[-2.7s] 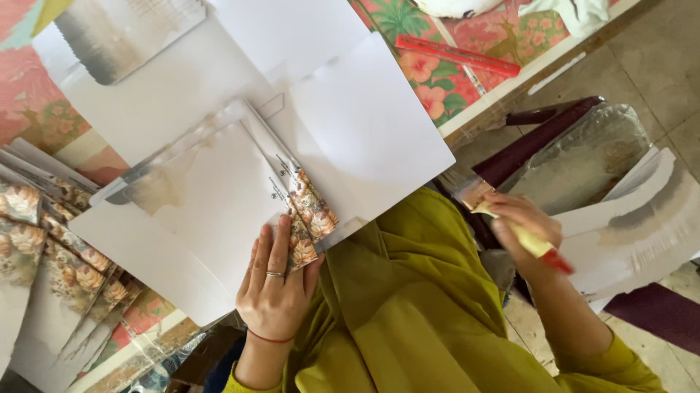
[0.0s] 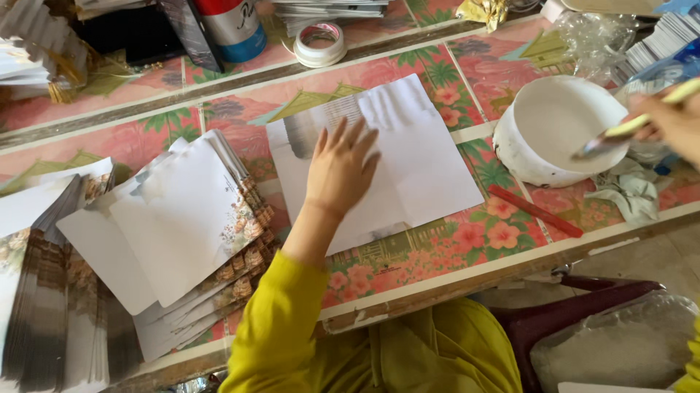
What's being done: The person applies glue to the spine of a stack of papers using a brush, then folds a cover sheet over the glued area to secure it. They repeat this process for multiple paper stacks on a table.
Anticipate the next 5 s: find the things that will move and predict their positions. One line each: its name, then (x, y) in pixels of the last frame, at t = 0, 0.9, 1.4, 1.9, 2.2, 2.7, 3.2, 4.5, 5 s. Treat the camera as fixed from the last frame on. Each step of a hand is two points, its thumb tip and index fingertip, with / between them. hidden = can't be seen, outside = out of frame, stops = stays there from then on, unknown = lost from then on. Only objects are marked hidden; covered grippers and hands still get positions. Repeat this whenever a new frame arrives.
yellow glue brush with red tip: (634, 123) (626, 209) (528, 354) (506, 372) (485, 369) (596, 359) (453, 315) (456, 220) (648, 290)
stack of unfolded white envelope sheets: (374, 164) (400, 225) (401, 226) (400, 236) (406, 232) (405, 219) stops
bundle of folded floral envelopes: hidden hidden hidden hidden hidden hidden (391, 262) (369, 266) (356, 247)
left hand: (372, 152)/(369, 128) (371, 192)/(351, 154) (415, 318)/(424, 278) (420, 314)/(431, 288) (422, 314)/(432, 286) (411, 315)/(416, 280) (410, 309)/(408, 299) (368, 302)/(390, 289) (386, 313)/(396, 290)
right hand: (619, 104)/(621, 127) outside/(657, 200) (517, 369)/(518, 363) (496, 377)/(490, 372) (482, 380)/(478, 369) (609, 339)/(594, 343) (434, 289)/(428, 257) (424, 202)/(409, 196) (699, 327)/(665, 296)

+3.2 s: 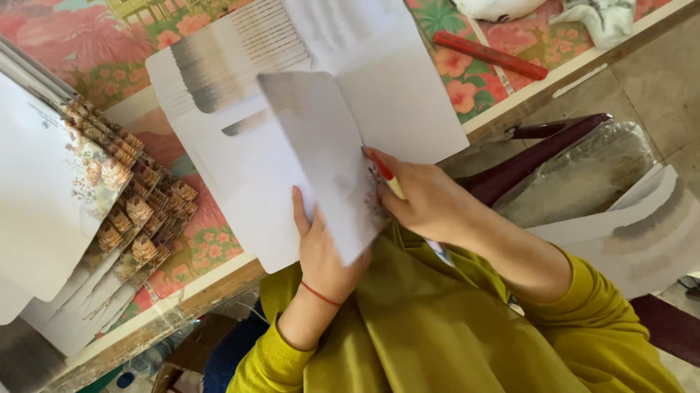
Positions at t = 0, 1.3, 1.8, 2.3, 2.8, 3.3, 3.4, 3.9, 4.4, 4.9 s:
yellow glue brush with red tip: (409, 205) (395, 88) (623, 120) (454, 225) (484, 220) (486, 201) (465, 228) (443, 206) (485, 215) (465, 245)
bundle of folded floral envelopes: (326, 164) (300, 176) (255, 159) (258, 186) (256, 182) (265, 186) (267, 186) (297, 186) (254, 183) (254, 186)
left hand: (360, 212)/(356, 202) (311, 217)/(331, 196) (321, 233)/(326, 203) (363, 223)/(333, 210) (362, 223)/(333, 223) (367, 235)/(340, 223) (370, 232)/(340, 228) (368, 240)/(364, 225) (358, 221)/(330, 206) (365, 218)/(338, 199)
right hand: (382, 182)/(370, 145) (349, 72)/(329, 69) (680, 149)/(641, 122) (447, 241)/(444, 232) (473, 232)/(471, 221) (463, 155)/(444, 132) (413, 156)/(397, 130) (405, 185)/(381, 160) (491, 246)/(483, 230) (459, 256)/(458, 252)

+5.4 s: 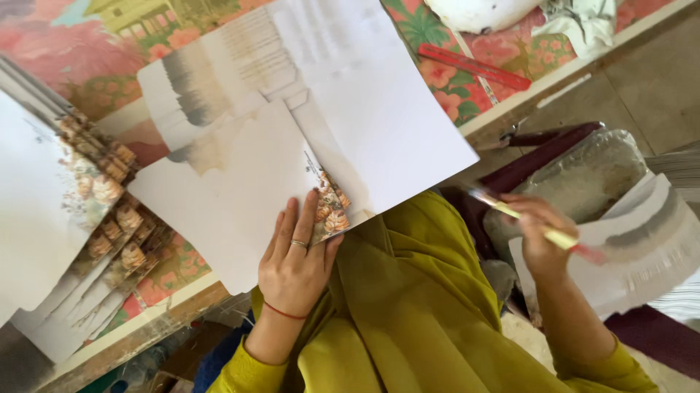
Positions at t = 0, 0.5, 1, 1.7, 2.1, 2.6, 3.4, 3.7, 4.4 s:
yellow glue brush with red tip: (527, 218) (403, 202) (433, 202) (437, 247) (435, 255) (552, 210) (439, 202) (568, 166) (489, 245)
bundle of folded floral envelopes: (238, 196) (254, 197) (273, 199) (248, 193) (246, 194) (235, 195) (276, 198) (214, 180) (245, 197)
left hand: (342, 237)/(322, 230) (321, 236)/(330, 243) (348, 256)/(342, 238) (357, 229)/(324, 222) (359, 227)/(324, 218) (338, 246)/(320, 246) (350, 261)/(349, 235) (297, 240)/(310, 214) (350, 235)/(328, 218)
right hand: (525, 215)/(516, 212) (364, 173)/(355, 137) (391, 187)/(366, 164) (432, 249)/(427, 244) (439, 258)/(435, 250) (557, 180)/(540, 190) (400, 183)/(385, 174) (636, 168)/(580, 151) (476, 261)/(474, 258)

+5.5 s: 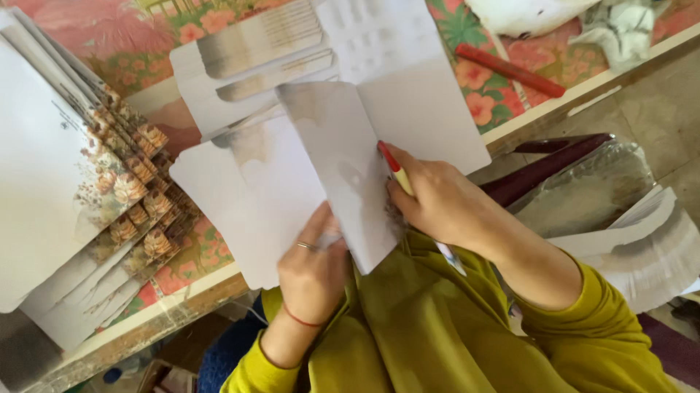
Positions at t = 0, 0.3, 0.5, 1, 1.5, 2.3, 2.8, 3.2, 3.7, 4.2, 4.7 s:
yellow glue brush with red tip: (420, 210) (401, 212) (475, 209) (515, 223) (466, 257) (488, 237) (413, 201) (479, 197) (544, 217) (512, 240) (546, 226)
bundle of folded floral envelopes: (257, 202) (233, 181) (310, 195) (277, 181) (280, 180) (296, 186) (239, 176) (323, 195) (265, 182) (274, 189) (269, 189)
left hand: (331, 233)/(331, 242) (340, 314)/(297, 298) (357, 256)/(371, 243) (372, 233)/(352, 206) (379, 230)/(359, 208) (370, 238)/(367, 216) (310, 282)/(284, 269) (380, 253)/(384, 240) (363, 230)/(345, 205) (367, 230)/(360, 221) (352, 232)/(346, 223)
right hand: (393, 185)/(380, 146) (382, 196)/(374, 148) (435, 195)/(410, 169) (541, 267)/(538, 256) (455, 257)/(452, 254) (451, 168)/(449, 160) (390, 191)/(379, 144) (446, 176)/(420, 147) (551, 239)/(546, 221) (496, 260)/(497, 244) (549, 223)/(539, 218)

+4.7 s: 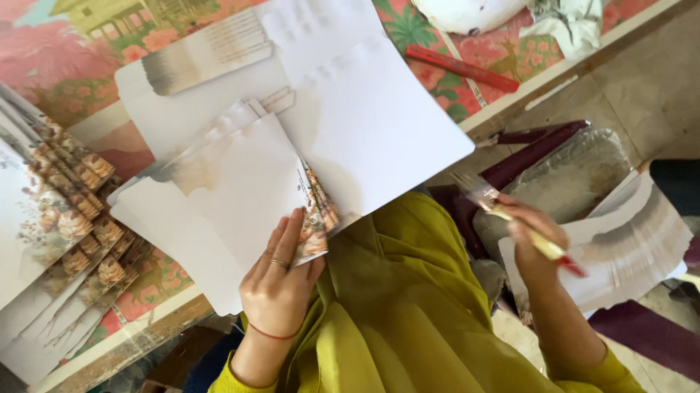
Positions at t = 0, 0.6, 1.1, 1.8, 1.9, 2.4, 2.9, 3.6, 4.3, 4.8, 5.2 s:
yellow glue brush with red tip: (514, 221) (405, 198) (387, 205) (473, 216) (426, 242) (421, 243) (511, 209) (381, 205) (366, 210) (410, 154) (481, 82)
bundle of folded floral envelopes: (224, 207) (216, 221) (218, 204) (210, 208) (215, 206) (234, 190) (227, 192) (221, 212) (188, 203) (259, 199) (59, 243)
left hand: (312, 243)/(307, 234) (312, 258)/(315, 239) (332, 308)/(317, 276) (330, 244)/(303, 223) (333, 245)/(305, 226) (333, 249)/(309, 216) (314, 246)/(304, 225) (289, 257)/(294, 268) (219, 297)/(189, 297) (325, 256)/(333, 250) (213, 380)/(130, 362)
right hand: (517, 217)/(507, 213) (374, 177)/(368, 141) (355, 199)/(334, 154) (485, 254)/(484, 240) (429, 258)/(430, 251) (417, 259)/(417, 251) (506, 164)/(487, 172) (369, 202)/(363, 161) (358, 214)/(353, 163) (361, 139)/(348, 130) (415, 45)/(403, 50)

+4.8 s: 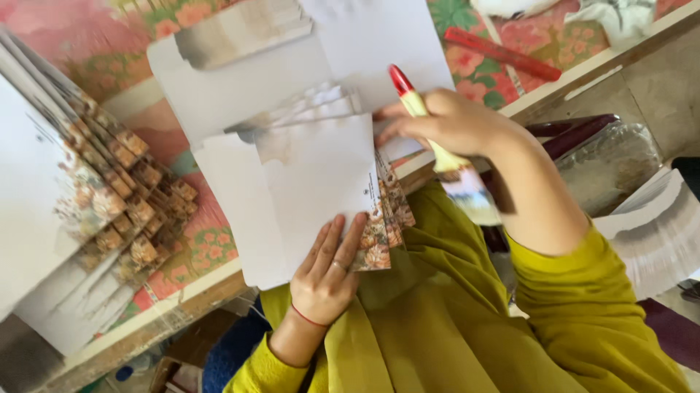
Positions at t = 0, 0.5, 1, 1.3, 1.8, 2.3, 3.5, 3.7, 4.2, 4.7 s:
yellow glue brush with red tip: (442, 147) (525, 75) outside outside (535, 208) (500, 253) (391, 204) (415, 208) (593, 196) (499, 220)
stack of unfolded white envelope sheets: (301, 71) (301, 71) (301, 71) (322, 98) (320, 121) (320, 126) (311, 85) stops
bundle of folded floral envelopes: (297, 191) (110, 231) (24, 197) stops
single folded floral envelope: hidden hidden hidden hidden hidden hidden (331, 170) (307, 175) (256, 174) (272, 188)
left hand: (354, 249)/(360, 243) (246, 368)/(171, 349) (189, 195)/(132, 147) (343, 166)/(336, 114) (389, 229)/(383, 174) (392, 221)/(392, 179) (283, 190)/(312, 163) (347, 219)/(350, 182) (353, 215)/(330, 205) (380, 224)/(347, 219)
right hand: (393, 131)/(377, 122) (457, 34)/(442, 40) outside outside (534, 215)/(526, 205) (485, 261)/(486, 258) (378, 194)/(364, 149) (385, 189)/(368, 163) (571, 224)/(570, 207) (485, 235)/(487, 227)

